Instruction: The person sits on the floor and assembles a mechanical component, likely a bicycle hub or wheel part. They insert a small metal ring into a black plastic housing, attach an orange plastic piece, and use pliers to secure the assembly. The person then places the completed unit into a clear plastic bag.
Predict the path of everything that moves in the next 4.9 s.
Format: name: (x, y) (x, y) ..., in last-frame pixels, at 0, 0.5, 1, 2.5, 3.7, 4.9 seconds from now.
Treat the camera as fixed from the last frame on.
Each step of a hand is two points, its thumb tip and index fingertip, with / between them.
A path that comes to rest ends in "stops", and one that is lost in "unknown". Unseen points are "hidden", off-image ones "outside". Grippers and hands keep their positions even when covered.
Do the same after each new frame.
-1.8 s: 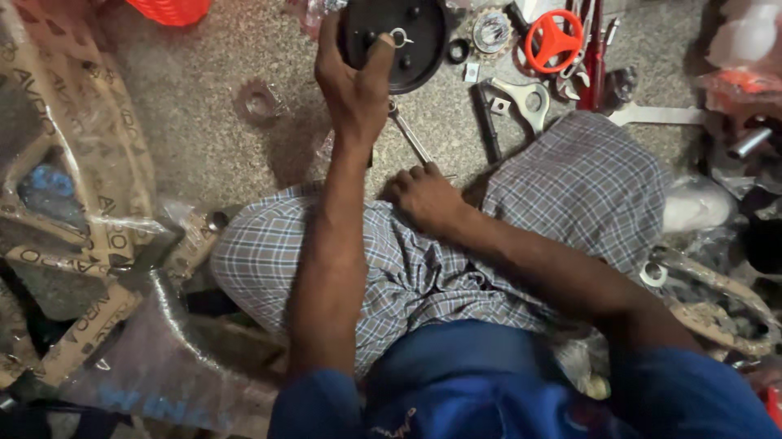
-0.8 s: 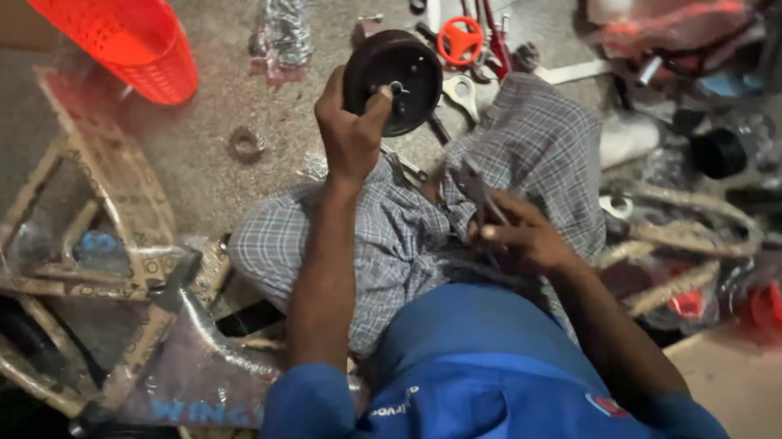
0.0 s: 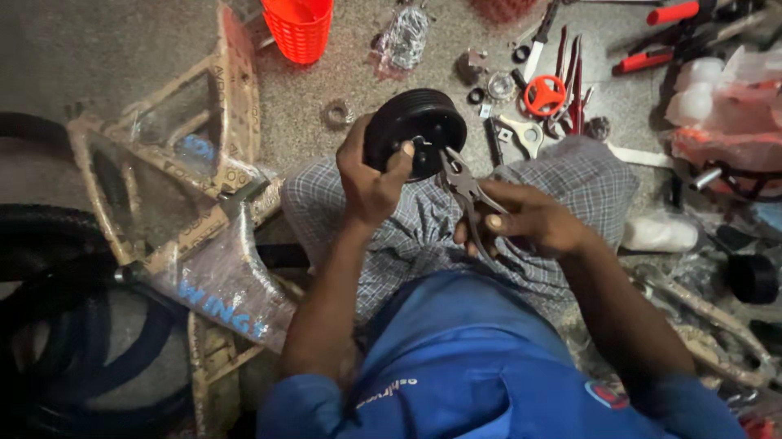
black plastic wheel: (417, 134) (402, 174) (391, 201) (397, 16) (401, 38) (416, 53)
metal pliers: (469, 198) (447, 233) (438, 243) (425, 57) (441, 141) (441, 141)
orange spoked hub cap: (545, 95) (545, 95) (545, 95) (545, 95) (528, 104) (421, 75)
left hand: (405, 148)/(395, 121) (391, 187)/(382, 158) (379, 211)/(369, 185) (390, 30)/(379, 1) (377, 22)/(384, 33) (398, 40)/(405, 61)
right hand: (490, 222)/(455, 192) (471, 249)/(439, 227) (471, 262)/(451, 249) (430, 91)/(419, 73) (514, 106)/(519, 87) (420, 71)/(424, 41)

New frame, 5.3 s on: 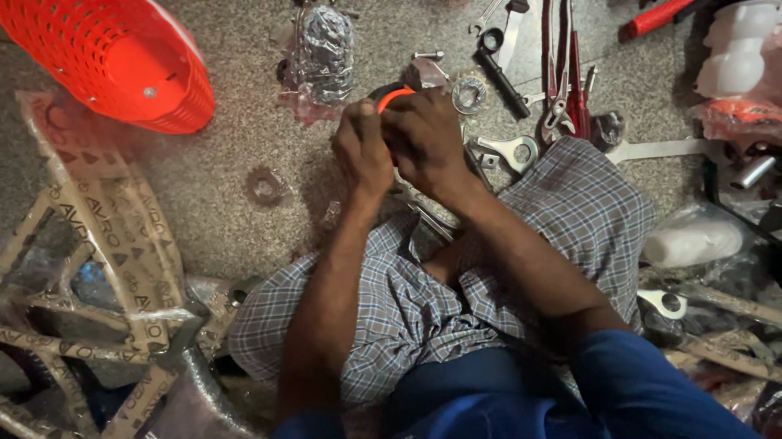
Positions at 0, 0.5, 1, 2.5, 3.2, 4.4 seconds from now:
orange spoked hub cap: (398, 112) (407, 128) (395, 127) hidden hidden hidden
left hand: (367, 106)/(376, 111) (383, 110)/(381, 95) (369, 111)/(366, 95) (418, 137)/(413, 125) (416, 131)/(409, 120) (737, 276)/(728, 267)
right hand: (386, 131)/(386, 114) (414, 105)/(421, 81) (408, 105)/(400, 73) outside (682, 235)/(687, 221) outside

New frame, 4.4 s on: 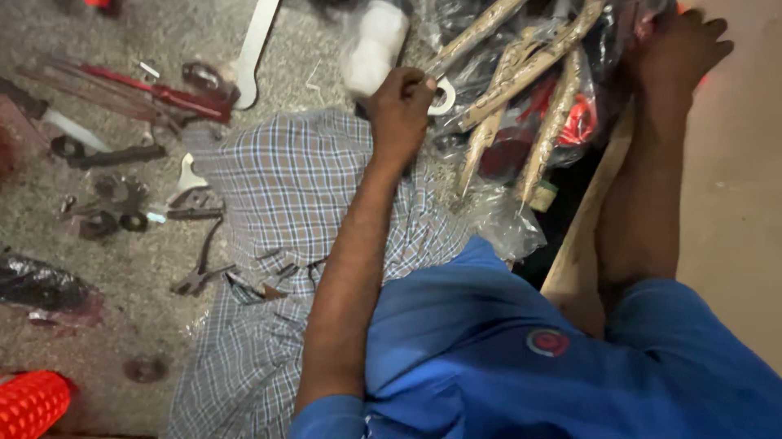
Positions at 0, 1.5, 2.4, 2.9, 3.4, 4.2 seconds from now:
clear plastic bag of wheel parts: (660, 30) hidden (68, 316) (80, 328) (66, 337) (61, 310)
left hand: (433, 82)/(426, 79) (99, 301)/(105, 269) (66, 276)/(78, 275) (66, 276)/(21, 275) outside/(8, 374) outside/(15, 358)

